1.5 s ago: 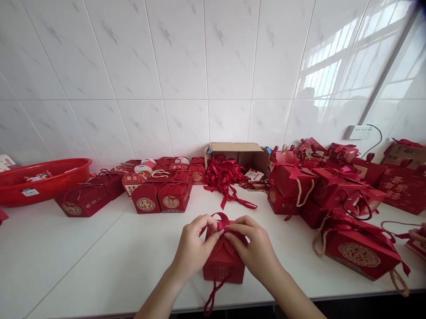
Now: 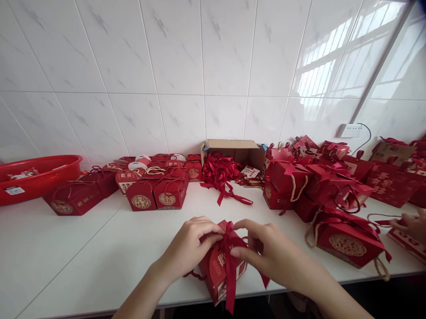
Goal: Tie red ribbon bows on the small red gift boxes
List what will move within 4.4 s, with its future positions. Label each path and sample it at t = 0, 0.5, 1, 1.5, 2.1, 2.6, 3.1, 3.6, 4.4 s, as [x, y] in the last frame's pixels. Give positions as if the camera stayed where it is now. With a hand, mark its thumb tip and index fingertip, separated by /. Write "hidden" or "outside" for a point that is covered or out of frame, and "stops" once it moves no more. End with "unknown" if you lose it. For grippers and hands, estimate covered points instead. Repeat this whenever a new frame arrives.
left hand: [220, 234]/[227, 237] [218, 234]/[223, 238] [214, 232]/[217, 235] [222, 241]/[219, 245] [224, 237]/[219, 236] [227, 224]/[211, 236] [230, 238]/[225, 236] [231, 231]/[227, 236] [230, 235]/[220, 239]
right hand: [235, 245]/[229, 228] [233, 233]/[218, 235] [239, 240]/[220, 254] [235, 240]/[221, 253] [237, 229]/[229, 227] [236, 227]/[235, 226] [239, 222]/[241, 223] [235, 233]/[233, 222] [239, 221]/[246, 230]

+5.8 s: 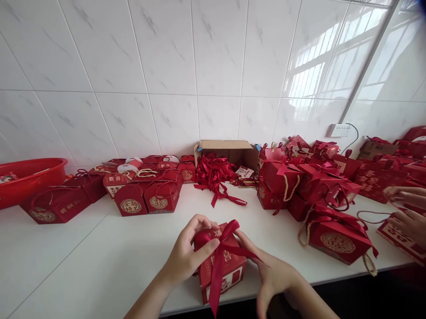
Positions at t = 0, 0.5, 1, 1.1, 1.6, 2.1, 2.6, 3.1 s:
red gift box with cream label: [221, 266] [288, 231] [339, 204] stops
red satin ribbon bow: [220, 241] [292, 209] [348, 184] stops
small red gift box with gold emblem: [162, 195] [162, 195] [162, 195] [162, 195] [165, 192] [210, 206] stops
long red satin ribbon: [228, 198] [228, 198] [228, 198] [228, 198] [228, 198] [231, 199] [231, 162] [209, 149]
left hand: [218, 237]/[214, 231] [202, 254]/[200, 241] [199, 259]/[198, 248] [194, 251]/[191, 239] [175, 199]/[168, 188] [184, 217]/[188, 194] [200, 194]/[194, 173] [213, 158]/[215, 161]

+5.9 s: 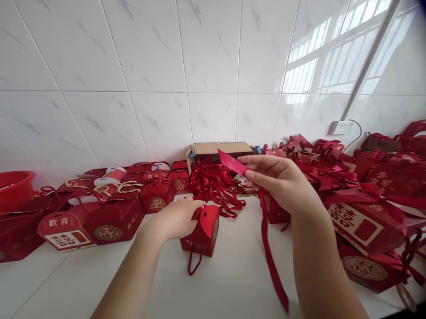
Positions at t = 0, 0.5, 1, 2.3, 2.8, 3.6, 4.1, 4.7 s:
small red gift box with gold emblem: [200, 231] [200, 232] [200, 232] [199, 234] [199, 234] [201, 232] [212, 228] [215, 231]
long red satin ribbon: [264, 213] [258, 210] [247, 219] [245, 224] [231, 222] [224, 215] [233, 223] [235, 222]
left hand: [197, 222]/[206, 215] [207, 219]/[202, 216] [209, 216]/[209, 214] [208, 213]/[206, 218] [209, 190]/[210, 197] [193, 219]/[193, 215] [198, 203]/[200, 200] [202, 206]/[204, 201]
right hand: [248, 173]/[240, 162] [234, 180]/[238, 182] [228, 193]/[230, 198] [220, 208]/[222, 203] [210, 197]/[210, 203] [260, 165]/[254, 179] [212, 196]/[222, 204] [205, 204]/[215, 210]

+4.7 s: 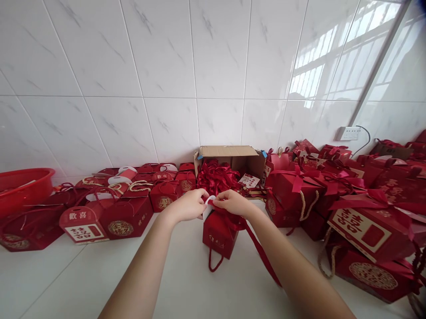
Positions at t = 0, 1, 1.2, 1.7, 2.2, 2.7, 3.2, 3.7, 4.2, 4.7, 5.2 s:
small red gift box with gold emblem: [221, 230] [221, 233] [220, 248] [216, 265] [217, 266] [217, 266] [217, 266] [218, 265] [217, 260] [219, 271] [220, 291]
long red satin ribbon: [241, 222] [240, 221] [237, 223] [232, 231] [237, 246] [234, 239] [223, 234] [220, 233] [219, 238] [221, 240] [224, 239]
left hand: [210, 205]/[211, 201] [210, 207]/[215, 202] [206, 225]/[209, 219] [201, 233]/[198, 242] [183, 263]/[190, 248] [194, 276]/[203, 252] [171, 233]/[175, 223] [159, 231]/[165, 218] [157, 253]/[162, 244] [143, 224]/[146, 214] [191, 173]/[197, 166]
right hand: [212, 203]/[221, 210] [236, 218]/[233, 217] [232, 231]/[226, 220] [231, 230]/[240, 241] [248, 232]/[247, 237] [244, 266]/[237, 242] [256, 230]/[254, 222] [261, 216]/[263, 212] [264, 227]/[268, 231] [279, 216]/[278, 211] [251, 174]/[246, 181]

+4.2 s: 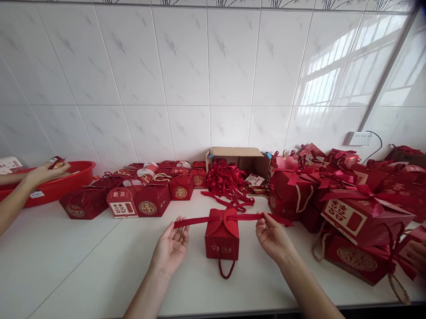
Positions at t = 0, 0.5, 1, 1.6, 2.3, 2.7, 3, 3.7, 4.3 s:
long red satin ribbon: [224, 218] [225, 213] [227, 206] [228, 206] [227, 206] [232, 204] [231, 175] [226, 184] [231, 204]
left hand: [177, 224]/[180, 218] [171, 197]/[172, 191] [207, 158]/[210, 156] [211, 161]/[216, 160] [213, 161]/[215, 159] [214, 157]/[217, 159] [234, 169]/[233, 175] [223, 168]/[229, 183] [182, 210]/[184, 199]
right hand: [262, 212]/[265, 215] [271, 198]/[272, 196] [248, 161]/[245, 168] [250, 156]/[243, 160] [249, 152]/[244, 160] [248, 152]/[244, 158] [237, 167]/[232, 164] [240, 179]/[228, 186] [284, 205]/[280, 203]

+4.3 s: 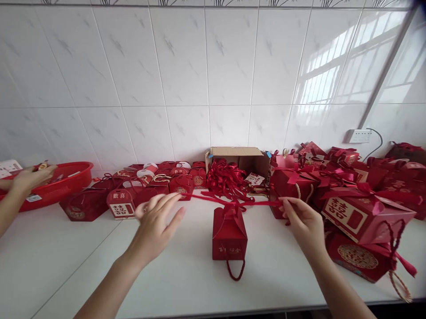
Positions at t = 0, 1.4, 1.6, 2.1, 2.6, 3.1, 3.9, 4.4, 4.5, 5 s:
small red gift box with gold emblem: [230, 236] [230, 237] [231, 236] [233, 235] [232, 239] [232, 241] [231, 240] [232, 246] [232, 245] [226, 248]
long red satin ribbon: [231, 203] [232, 216] [233, 216] [232, 218] [230, 224] [242, 209] [231, 219] [229, 225] [229, 226] [227, 216]
left hand: [182, 210]/[184, 199] [227, 215]/[214, 225] [229, 216]/[226, 221] [217, 209]/[204, 221] [213, 214]/[211, 224] [240, 225]/[237, 215] [218, 212]/[212, 212] [216, 219]/[209, 232] [216, 220]/[206, 233] [240, 194]/[242, 202]
right hand: [284, 203]/[281, 201] [237, 218]/[250, 232] [241, 219]/[252, 230] [247, 216]/[257, 224] [248, 229]/[257, 236] [251, 206]/[248, 214] [238, 216]/[234, 222] [235, 215]/[234, 222] [233, 215]/[234, 223] [223, 228]/[222, 234]

